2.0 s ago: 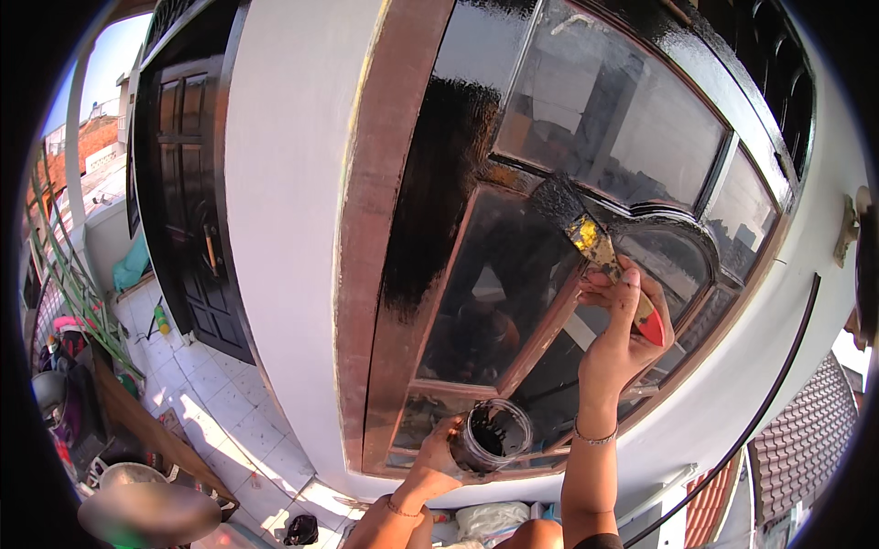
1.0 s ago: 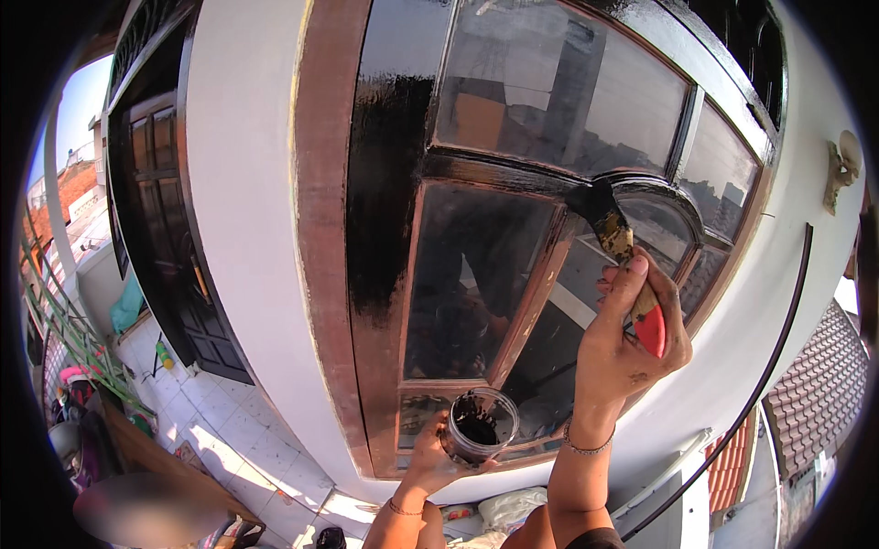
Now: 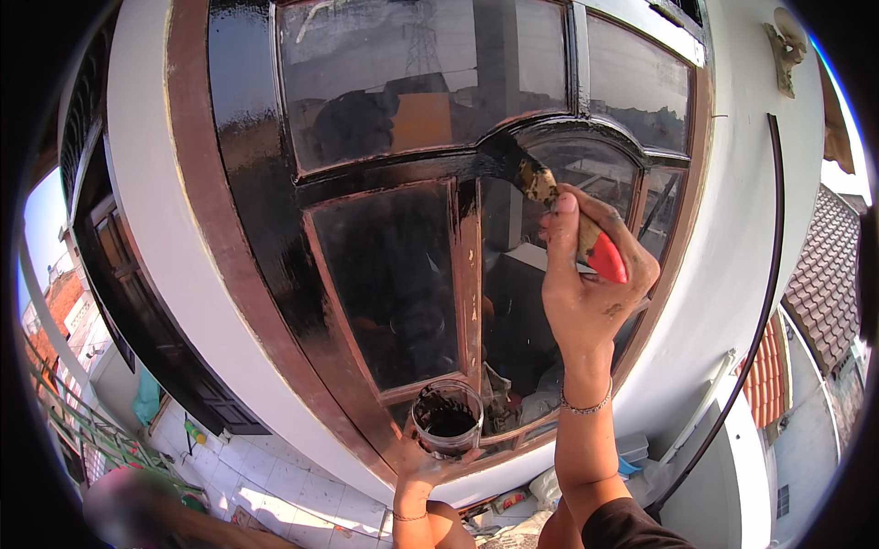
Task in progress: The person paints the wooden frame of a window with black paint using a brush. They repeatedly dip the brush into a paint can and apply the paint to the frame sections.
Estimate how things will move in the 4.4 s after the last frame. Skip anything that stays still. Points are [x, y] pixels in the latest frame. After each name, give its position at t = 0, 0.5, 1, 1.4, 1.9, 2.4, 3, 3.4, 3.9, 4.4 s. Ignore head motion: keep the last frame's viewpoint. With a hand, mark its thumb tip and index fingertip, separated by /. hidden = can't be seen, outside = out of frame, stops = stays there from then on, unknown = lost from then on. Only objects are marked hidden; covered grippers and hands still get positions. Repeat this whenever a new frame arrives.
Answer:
paintbrush with red-tipped handle: [555, 199] [572, 284] [665, 289] [646, 273] [585, 337] [564, 381] [512, 415] [521, 402] [528, 373] [514, 385]
clear jar of black paint: [448, 417] [439, 414] [452, 426] [458, 423] [497, 384] [495, 399] [491, 418] [483, 409] [484, 391] [481, 393]
left hand: [480, 456]/[443, 411] [476, 450]/[441, 406] [492, 455]/[456, 410] [503, 456]/[462, 413] [526, 425]/[486, 368] [519, 429]/[471, 377] [508, 432]/[458, 387] [507, 428]/[451, 383] [511, 422]/[449, 380] [508, 419]/[450, 380]
right hand: [557, 199]/[561, 194] [585, 289]/[583, 281] [701, 269]/[691, 273] [676, 257]/[672, 261] [602, 332]/[606, 310] [575, 393]/[567, 363] [532, 416]/[507, 414] [534, 401]/[519, 392] [545, 376]/[536, 364] [528, 386]/[516, 372]

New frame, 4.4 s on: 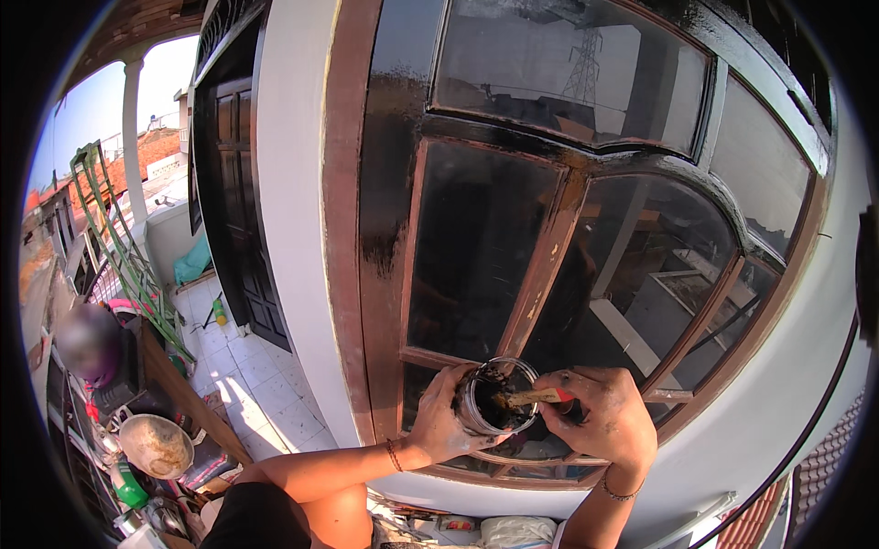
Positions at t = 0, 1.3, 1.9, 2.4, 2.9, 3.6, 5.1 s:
paintbrush with red-tipped handle: [532, 397] [522, 399] [544, 397] [567, 384] [604, 384] [630, 453] [822, 207]
clear jar of black paint: [496, 397] [475, 401] [475, 395] [496, 391] [509, 400] [569, 445] [543, 460]
left hand: [506, 435]/[475, 369] [494, 441]/[463, 375] [498, 438]/[466, 373] [510, 437]/[477, 374] [515, 443]/[487, 381] [562, 481]/[551, 421] [541, 491]/[532, 431]
right hand: [544, 406]/[540, 385] [526, 412]/[528, 386] [548, 416]/[550, 387] [597, 389]/[602, 370] [625, 369]/[653, 354] [643, 451]/[645, 453] [822, 201]/[824, 201]

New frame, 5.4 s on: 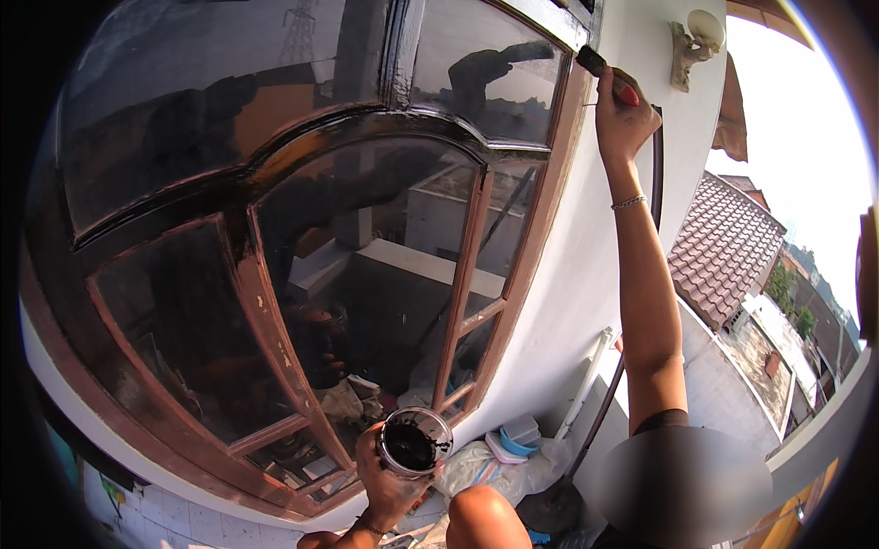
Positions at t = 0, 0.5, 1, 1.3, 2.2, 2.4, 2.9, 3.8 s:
paintbrush with red-tipped handle: [608, 75] [611, 78] [610, 76] [594, 84] [584, 109] [600, 79] [596, 88] [572, 153]
right hand: [607, 71]/[608, 69] [611, 73]/[612, 75] [610, 72]/[609, 76] [599, 78]/[598, 80] [585, 103]/[588, 101] [601, 78]/[602, 77] [592, 85]/[595, 84] [571, 144]/[573, 145]

